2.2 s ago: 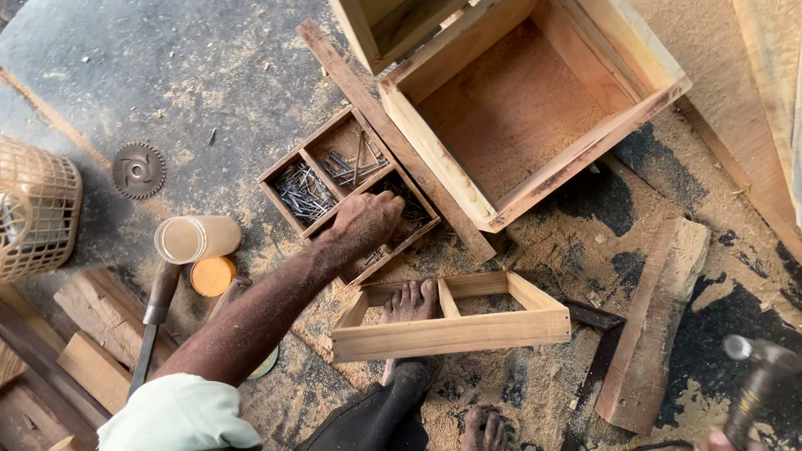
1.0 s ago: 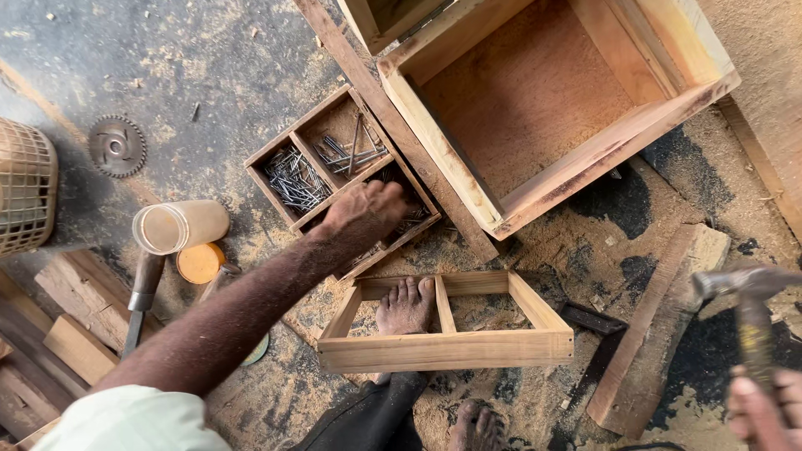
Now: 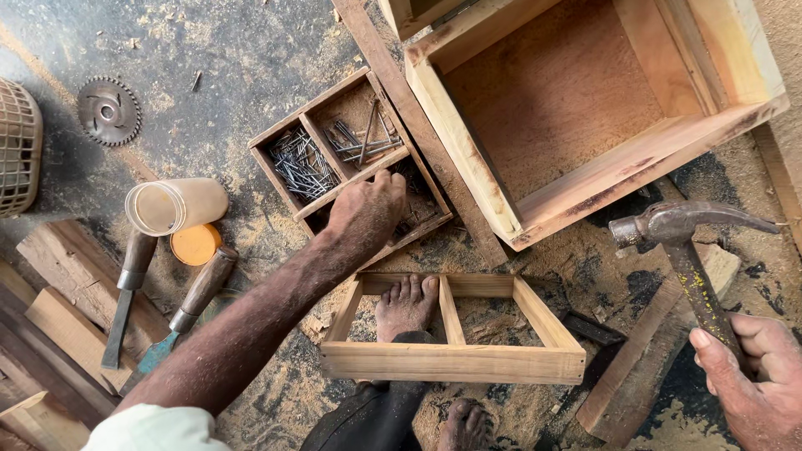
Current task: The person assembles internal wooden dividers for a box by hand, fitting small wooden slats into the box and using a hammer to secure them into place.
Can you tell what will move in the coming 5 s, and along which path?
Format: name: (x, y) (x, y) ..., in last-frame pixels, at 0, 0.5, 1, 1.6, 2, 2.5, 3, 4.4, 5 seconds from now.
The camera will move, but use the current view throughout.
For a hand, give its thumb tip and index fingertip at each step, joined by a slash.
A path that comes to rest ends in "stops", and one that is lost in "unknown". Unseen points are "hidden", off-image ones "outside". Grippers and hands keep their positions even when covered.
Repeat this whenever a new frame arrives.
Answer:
claw hammer: (692, 278) (681, 277) (668, 277) (656, 279) (647, 274) (631, 265) (651, 255) (636, 247) (648, 249)
left hand: (391, 226)/(380, 188) (404, 191)/(400, 181) (383, 205)/(371, 195) (376, 197)/(372, 195) (392, 238)/(403, 221) (393, 190)/(387, 188) (403, 208)/(395, 206) (340, 247)/(350, 235) (346, 256)/(359, 239)
right hand: (700, 340)/(717, 332) (693, 339)/(711, 332) (686, 339)/(704, 329) (683, 340)/(695, 329) (675, 335)/(688, 324) (659, 324)/(675, 309) (676, 296)/(685, 285) (660, 281)/(674, 288) (669, 277)/(687, 284)

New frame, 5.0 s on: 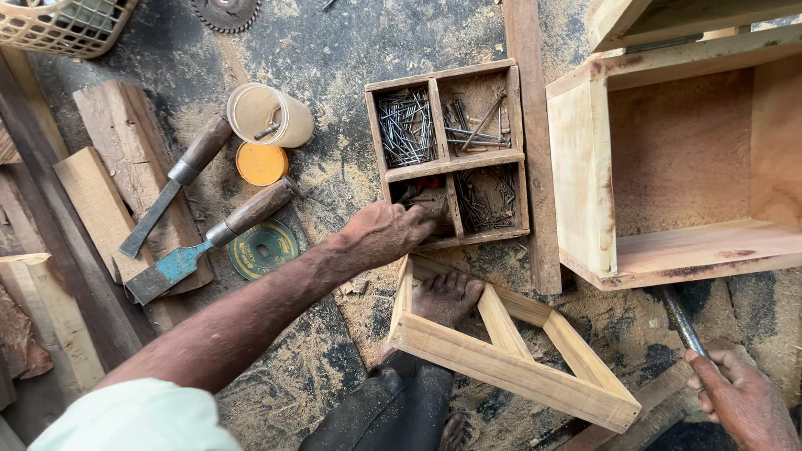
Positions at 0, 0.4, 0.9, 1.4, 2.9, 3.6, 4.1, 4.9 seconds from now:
claw hammer: (682, 323) (684, 319) (692, 324) (693, 327) outside outside outside outside
small metal nail: hidden hidden hidden hidden (566, 411) (581, 439) (568, 413) (570, 415)
left hand: (408, 233)/(425, 220) (411, 229)/(433, 212) (414, 218)/(416, 207) (438, 209)/(430, 208) (566, 422)/(569, 406) outside/(580, 431) (552, 425)/(561, 411) (555, 427)/(566, 413)
right hand: (696, 356)/(706, 367) (702, 361)/(707, 371) (709, 366)/(714, 377) (709, 369)/(715, 380) outside outside outside outside

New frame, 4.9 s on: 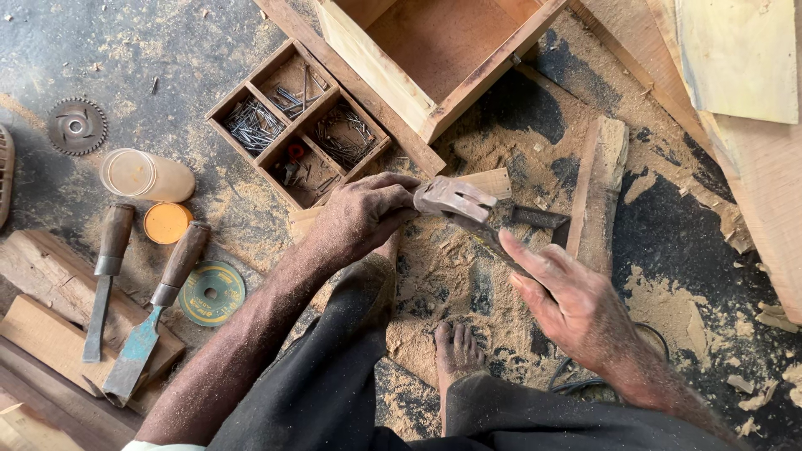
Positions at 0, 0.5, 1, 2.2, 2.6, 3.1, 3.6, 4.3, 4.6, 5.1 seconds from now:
claw hammer: (489, 238) (501, 236) (481, 229) (497, 221) (469, 231) (495, 234) (472, 235) (476, 232) (477, 225) (479, 232)
left hand: (412, 218)/(414, 205) (415, 230)/(406, 183) (411, 228)/(400, 191) (402, 227)/(398, 191) (404, 226)/(401, 188) (410, 229)/(405, 194) (410, 225)/(403, 191) (408, 222)/(398, 186) (404, 227)/(396, 181) (411, 224)/(402, 185)
right hand: (508, 286)/(501, 233) (521, 285)/(517, 230) (508, 278)/(494, 235) (507, 275)/(495, 245) (504, 283)/(488, 250) (512, 287)/(494, 261) (507, 286)/(490, 245) (509, 281)/(489, 245) (515, 277)/(496, 239) (516, 278)/(498, 235)

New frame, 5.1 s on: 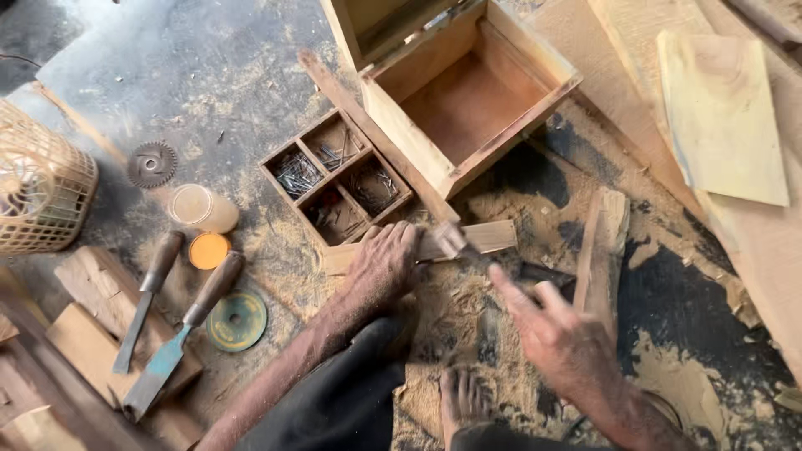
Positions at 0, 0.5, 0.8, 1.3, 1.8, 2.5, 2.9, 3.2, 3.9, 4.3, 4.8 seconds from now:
claw hammer: (481, 266) (532, 295) (533, 362) (529, 354) (528, 352) (522, 365) (520, 370) (522, 368) (521, 366) (518, 364) (511, 336)
wooden divider frame: (421, 247) (413, 242) (413, 243) (418, 280) (421, 279) (417, 247) (415, 249) (415, 249) (412, 248) (426, 258) (440, 265)
left hand: (423, 258)/(417, 223) (410, 268)/(405, 212) (401, 278)/(390, 222) (408, 321)/(395, 289) (411, 314)/(400, 282) (415, 267)/(409, 235) (419, 272)/(413, 238) (420, 275)/(416, 237) (424, 276)/(414, 243) (433, 267)/(426, 255) (387, 201)/(385, 184)
right hand: (514, 311)/(497, 268) (542, 328)/(545, 286) (536, 385)/(540, 362) (535, 381)/(543, 364) (535, 381)/(546, 366) (524, 397)/(537, 388) (525, 393)/(534, 388) (523, 403)/(532, 398) (514, 408)/(519, 396) (514, 396)/(520, 390) (606, 255)/(606, 259)

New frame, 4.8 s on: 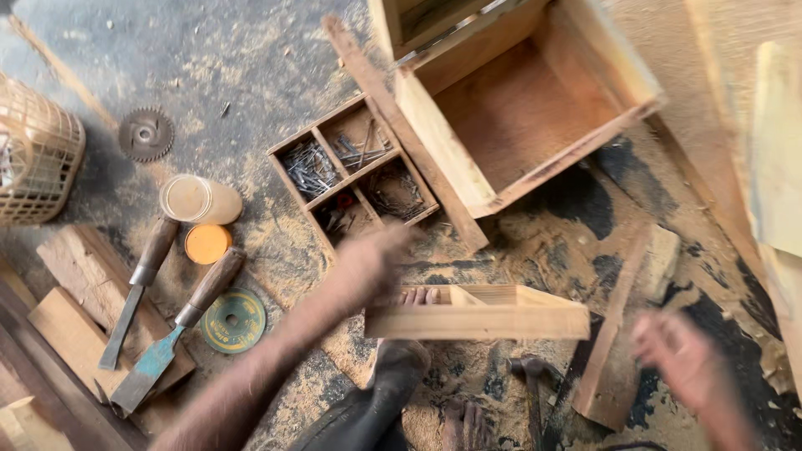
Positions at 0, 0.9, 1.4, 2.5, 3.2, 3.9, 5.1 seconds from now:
left hand: (418, 264)/(416, 241) (388, 193)/(380, 201) (336, 194)/(334, 195) (315, 212)/(319, 220) (313, 217)/(316, 223) (329, 210)/(332, 215) (375, 180)/(376, 176)
right hand: (647, 329)/(643, 328) (556, 244)/(555, 236) (401, 204)/(405, 216) (391, 198)/(396, 204) (387, 199)/(398, 202) (394, 189)/(390, 181) (398, 177)/(387, 188)

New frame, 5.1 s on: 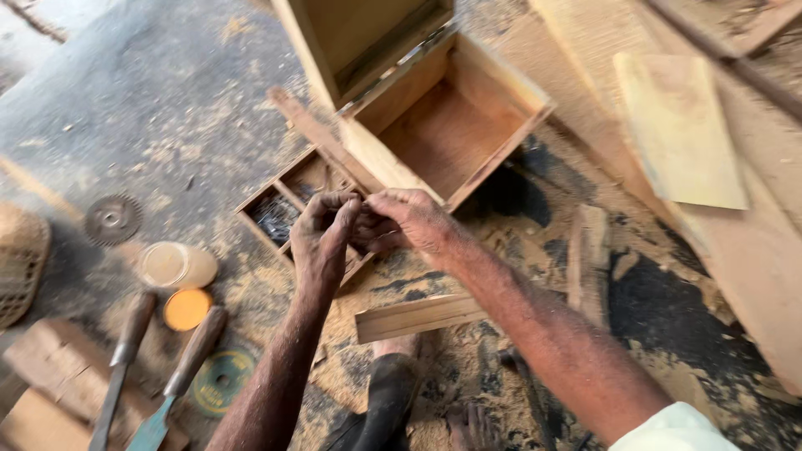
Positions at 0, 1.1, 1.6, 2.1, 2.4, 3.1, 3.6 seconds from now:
claw hammer: (531, 391) (540, 382) (578, 350) (532, 333) (528, 335) (542, 342) (549, 338)
small metal nail: (362, 203) (463, 293) (473, 297) (466, 296) (467, 297) (464, 289) (454, 281)
left hand: (351, 206)/(351, 203) (466, 295)/(471, 290) (468, 306)/(471, 294) (468, 307)/(460, 299) (471, 313)/(466, 301) (455, 292)/(466, 288) (446, 284)/(455, 279)
right hand: (371, 200)/(363, 211) (543, 413)/(547, 403) (580, 391)/(581, 347) (547, 383)/(542, 336) (546, 381)/(537, 340) (554, 387)/(552, 340) (560, 386)/(561, 340)

